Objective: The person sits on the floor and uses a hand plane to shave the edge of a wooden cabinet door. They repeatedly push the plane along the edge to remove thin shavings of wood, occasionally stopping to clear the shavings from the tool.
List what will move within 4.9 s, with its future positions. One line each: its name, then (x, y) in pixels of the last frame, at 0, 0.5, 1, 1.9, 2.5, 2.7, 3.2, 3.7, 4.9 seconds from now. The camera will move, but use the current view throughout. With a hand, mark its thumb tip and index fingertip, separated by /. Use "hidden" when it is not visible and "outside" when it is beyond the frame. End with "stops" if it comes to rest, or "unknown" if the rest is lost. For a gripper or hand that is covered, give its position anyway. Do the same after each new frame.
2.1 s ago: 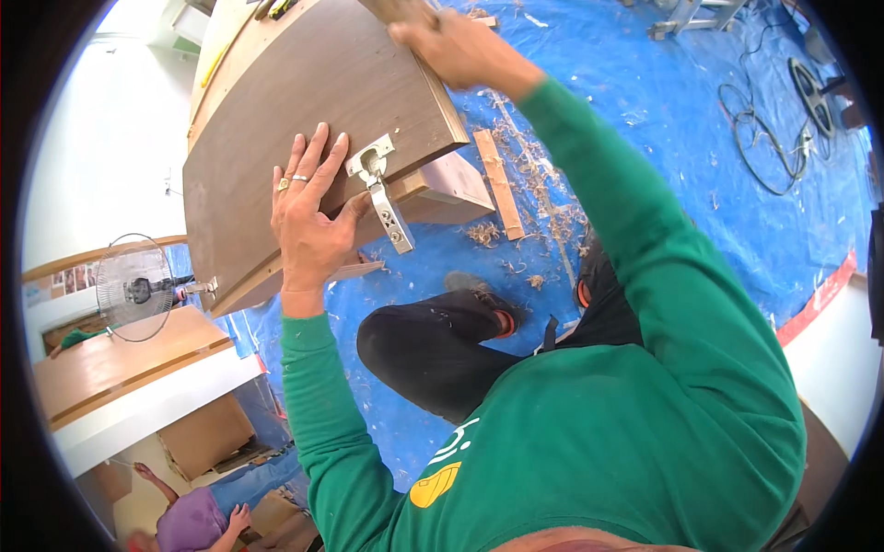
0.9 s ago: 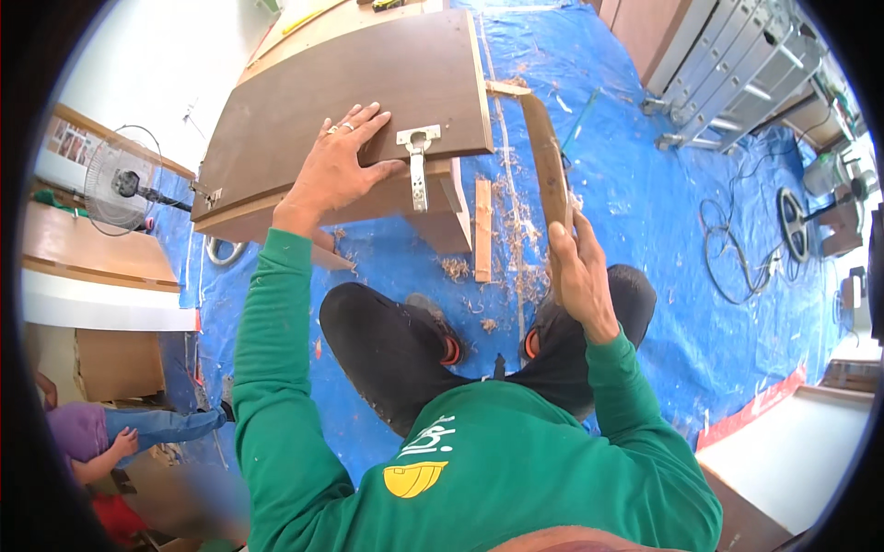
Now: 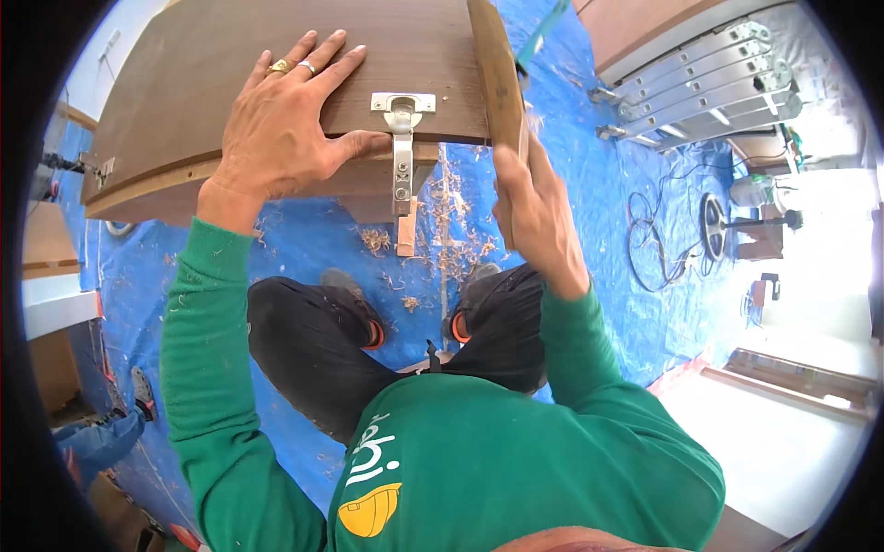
wooden hand plane with teal blade: (506, 105) outside (507, 143) (527, 159) (471, 16) (487, 60) (488, 4) (500, 177) (519, 351)
left hand: (365, 137)/(356, 47) (380, 139)/(362, 48) (372, 136)/(356, 48) (357, 125)/(354, 43) (362, 139)/(355, 45) (359, 141)/(349, 47) (364, 142)/(355, 44) (360, 137)/(349, 45) (576, 361)/(538, 378)
right hand: (500, 146)/(515, 125) (489, 6)/(485, 1) (504, 178)/(504, 159) (521, 202)/(528, 170) (472, 6)/outside (473, 109)/(474, 80) (472, 35)/(472, 19) (508, 238)/(515, 192) (555, 357)/(585, 301)

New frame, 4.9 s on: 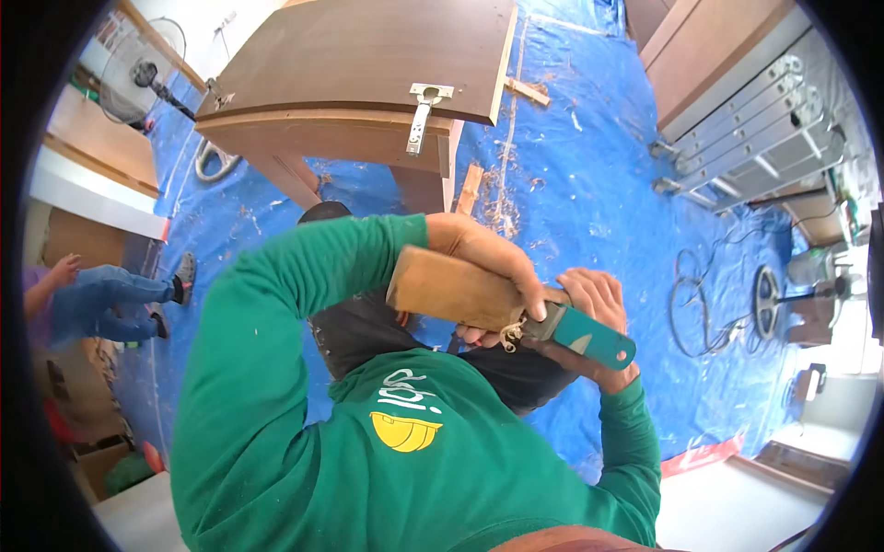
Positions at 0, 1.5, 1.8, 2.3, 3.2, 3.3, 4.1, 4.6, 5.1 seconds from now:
wooden hand plane with teal blade: (495, 304) (514, 120) (516, 144) (505, 135) (499, 294) (530, 295) (564, 185) (514, 128) (518, 106)
left hand: (541, 314)/(510, 338) (423, 115)/(438, 70) (409, 112)/(431, 76) (403, 109)/(434, 75) (475, 251)/(511, 222) (490, 278)/(516, 234) (513, 106)/(551, 83) (411, 69)/(403, 42) (415, 66)/(401, 40)
right hand: (538, 335)/(567, 271) (520, 136)/(528, 124) (516, 162)/(532, 145) (510, 147)/(519, 128) (549, 308)/(511, 270) (581, 323)/(538, 274) (544, 245)/(580, 198) (519, 142)/(525, 128) (530, 110)/(525, 110)

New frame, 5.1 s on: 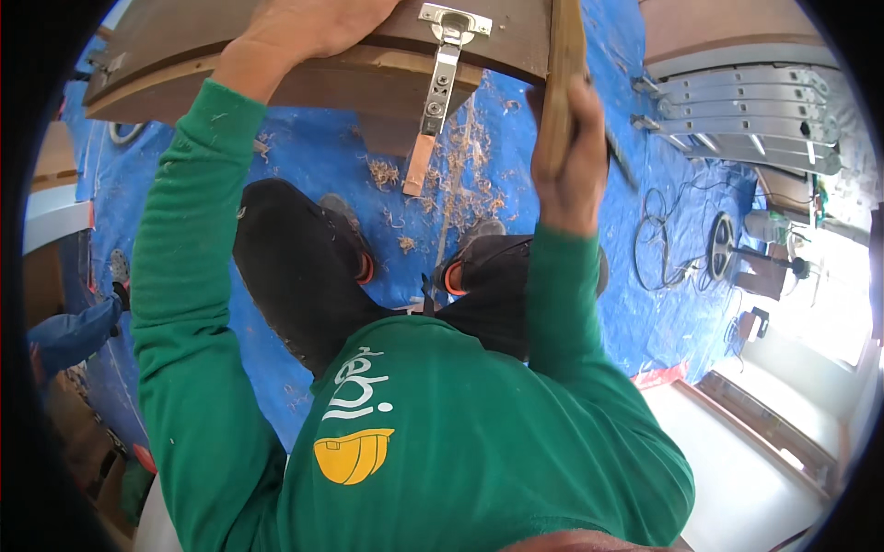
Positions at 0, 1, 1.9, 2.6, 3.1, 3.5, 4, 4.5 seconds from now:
wooden hand plane with teal blade: (565, 58) (565, 85) (613, 120) (581, 242) (612, 119) outside outside (558, 32)
left hand: outside outside outside (538, 308)/(551, 246) (377, 60)/outside (409, 58)/outside (419, 59)/outside (414, 41)/outside
right hand: (588, 74)/(568, 61) (574, 125)/(570, 84) (631, 123)/(617, 101) (535, 288)/(550, 227) (606, 117)/(585, 118) outside/(557, 8) outside (537, 80)/(541, 66)

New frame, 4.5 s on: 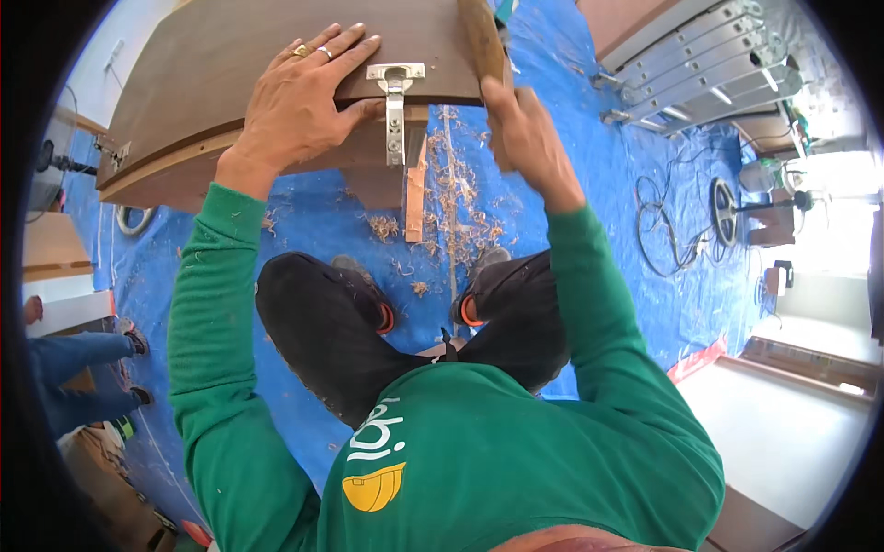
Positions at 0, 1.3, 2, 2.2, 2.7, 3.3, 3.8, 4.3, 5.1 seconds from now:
wooden hand plane with teal blade: (488, 58) hidden (481, 31) (480, 29) (478, 25) (474, 92) outside (478, 78) outside
left hand: (372, 102)/(374, 37) (364, 117)/(376, 45) (364, 108)/(375, 44) (369, 107)/(382, 43) (359, 104)/(381, 39) (354, 111)/(369, 41) (357, 132)/(375, 50) (364, 112)/(373, 43) (360, 120)/(377, 48)
right hand: (482, 106)/(485, 93) outside (468, 50)/(466, 36) (469, 20)/(464, 10) (467, 46)/(459, 32) (468, 138)/(478, 112) outside (483, 133)/(471, 104) (462, 2)/outside

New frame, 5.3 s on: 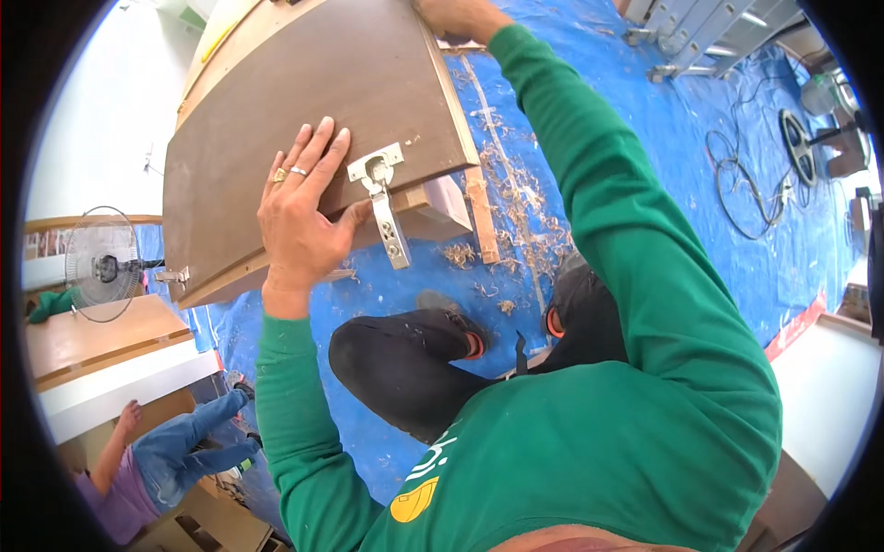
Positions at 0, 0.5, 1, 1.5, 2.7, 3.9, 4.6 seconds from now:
wooden hand plane with teal blade: (438, 18) (451, 67) (441, 97) (637, 190) (649, 183) (591, 156) (470, 79)
left hand: (371, 199)/(352, 129) (367, 196)/(350, 130) (339, 179)/(339, 127) (581, 467)/(635, 449) outside (316, 128)/(296, 128) (320, 125)/(303, 120)
right hand: (417, 8)/(419, 3) (468, 108)/(459, 85) (449, 179)/(466, 140) (608, 253)/(599, 222) (641, 210)/(625, 206) (588, 210)/(586, 183) (492, 125)/(465, 104)

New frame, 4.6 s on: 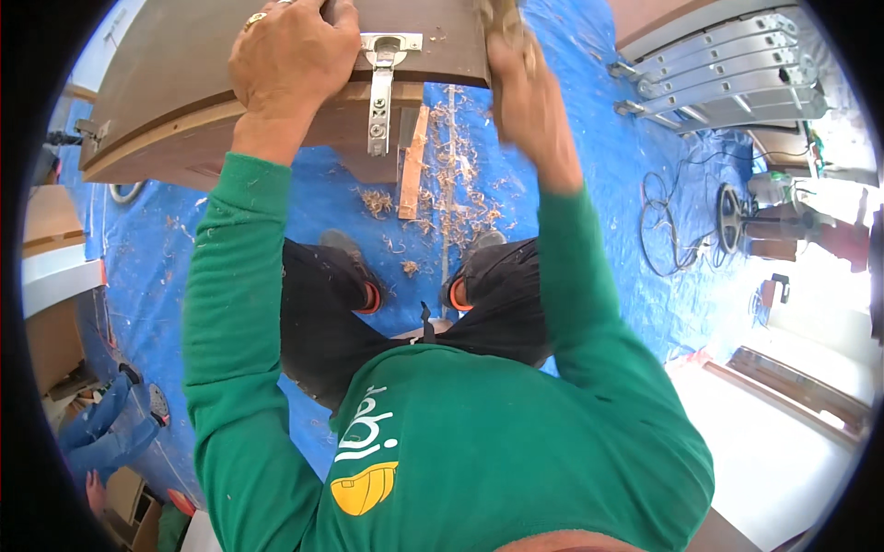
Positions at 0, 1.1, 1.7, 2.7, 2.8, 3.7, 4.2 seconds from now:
wooden hand plane with teal blade: (500, 22) (506, 27) (506, 87) outside outside outside (512, 81)
left hand: outside (334, 1)/outside (330, 3)/outside (331, 27)/(316, 8) (335, 24)/(320, 4) (330, 16)/outside (331, 4)/outside
right hand: (497, 69)/(483, 40) (488, 56)/(497, 33) (493, 116)/(491, 76) outside outside outside (511, 134)/(532, 105)

